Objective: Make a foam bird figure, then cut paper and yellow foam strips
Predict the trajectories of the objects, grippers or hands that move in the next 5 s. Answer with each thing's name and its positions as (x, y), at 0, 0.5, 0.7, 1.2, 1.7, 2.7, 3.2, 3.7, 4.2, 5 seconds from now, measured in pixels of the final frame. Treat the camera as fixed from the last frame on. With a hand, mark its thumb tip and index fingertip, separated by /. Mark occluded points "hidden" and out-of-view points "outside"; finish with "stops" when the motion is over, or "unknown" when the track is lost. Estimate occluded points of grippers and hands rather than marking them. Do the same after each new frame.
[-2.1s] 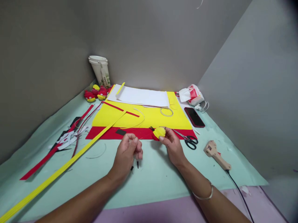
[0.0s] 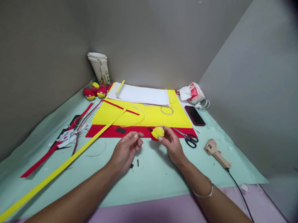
red and yellow foam bird figure: (157, 133) (160, 130) (163, 128) (164, 127) (164, 128) (151, 139) (151, 140) (152, 139) (155, 135) (152, 137)
left hand: (140, 134)/(140, 136) (143, 137)/(139, 140) (150, 145)/(148, 146) (153, 150)/(152, 148) (147, 141)/(144, 140) (142, 138)/(142, 139) (143, 139)/(143, 142) (143, 138)/(141, 143) (142, 137)/(137, 139) (147, 146)/(148, 137)
right hand: (158, 137)/(159, 129) (160, 133)/(162, 127) (164, 130)/(165, 126) (168, 128)/(166, 127) (165, 130)/(166, 126) (153, 147)/(154, 134) (152, 148)/(153, 134) (152, 147)/(154, 134) (155, 141)/(157, 131) (151, 143)/(153, 132)

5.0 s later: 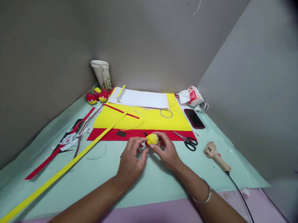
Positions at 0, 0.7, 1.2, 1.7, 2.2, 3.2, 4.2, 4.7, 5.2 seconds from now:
red and yellow foam bird figure: (151, 140) (149, 141) (149, 141) (147, 143) (145, 143) (146, 145) stops
right hand: (150, 146)/(152, 135) (155, 140)/(152, 135) (156, 139)/(153, 135) (153, 145)/(152, 138) (154, 145)/(152, 141) (155, 146)/(152, 148) stops

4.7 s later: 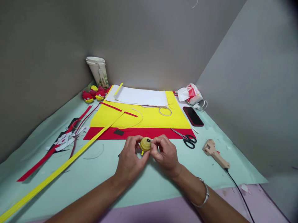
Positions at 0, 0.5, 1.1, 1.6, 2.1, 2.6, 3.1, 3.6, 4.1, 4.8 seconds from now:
right hand: (155, 144)/(152, 147) (155, 144)/(152, 146) (155, 144)/(152, 146) (155, 144)/(152, 146) (155, 144)/(152, 146) (155, 144)/(153, 146) (155, 145)/(153, 146) (151, 147)/(153, 136) (149, 148)/(150, 138) (149, 147)/(150, 140)

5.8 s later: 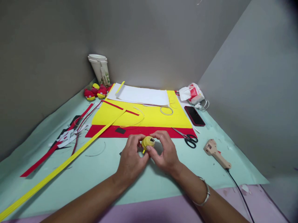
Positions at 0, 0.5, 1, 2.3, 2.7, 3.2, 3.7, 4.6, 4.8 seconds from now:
right hand: (150, 147)/(151, 138) (150, 146)/(151, 138) (150, 146)/(151, 138) (155, 141)/(155, 133) (150, 144)/(151, 135) (150, 145)/(150, 138) (150, 144)/(151, 139) (150, 144)/(150, 138) (153, 142)/(153, 134)

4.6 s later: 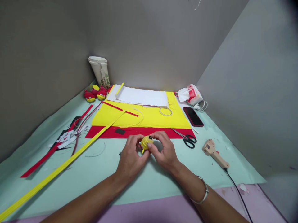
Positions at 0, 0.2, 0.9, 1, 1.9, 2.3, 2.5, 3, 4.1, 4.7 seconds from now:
red and yellow foam bird figure: (147, 143) (145, 141) (145, 141) (145, 141) (146, 144) (144, 145) (144, 144) (143, 144) (146, 131) (145, 131)
left hand: (147, 147)/(145, 140) (148, 145)/(142, 138) (145, 146)/(141, 137) (146, 146)/(141, 138) (138, 136)/(139, 138) (137, 136)/(141, 137) (139, 136)/(142, 137) (139, 136)/(140, 139) (134, 134)/(132, 135) (135, 135)/(133, 136)
right hand: (150, 144)/(150, 138) (152, 143)/(152, 134) (147, 146)/(148, 139) (148, 145)/(149, 139) (150, 152)/(150, 138) (148, 154)/(146, 140) (149, 153)/(147, 140) (146, 151)/(146, 137) (148, 133)/(146, 126) (146, 131)/(145, 125)

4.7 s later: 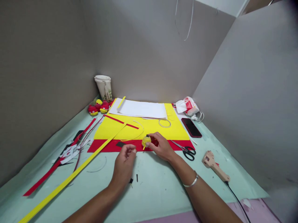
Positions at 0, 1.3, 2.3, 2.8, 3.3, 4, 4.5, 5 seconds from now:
red and yellow foam bird figure: (147, 143) (147, 142) (148, 145) (144, 139) (141, 136) (142, 138) (142, 137) (138, 135)
left hand: (137, 148)/(135, 149) (142, 139)/(140, 139) (148, 146)/(144, 143) (144, 140)/(142, 138) (142, 137)/(140, 137) (144, 139)/(140, 138) (143, 138)/(139, 139) (138, 136)/(137, 136)
right hand: (147, 144)/(147, 137) (147, 144)/(148, 139) (149, 145)/(149, 143) (152, 140)/(151, 136) (148, 146)/(145, 147) (149, 145)/(146, 147) (150, 145)/(147, 148) (177, 153)/(173, 150)

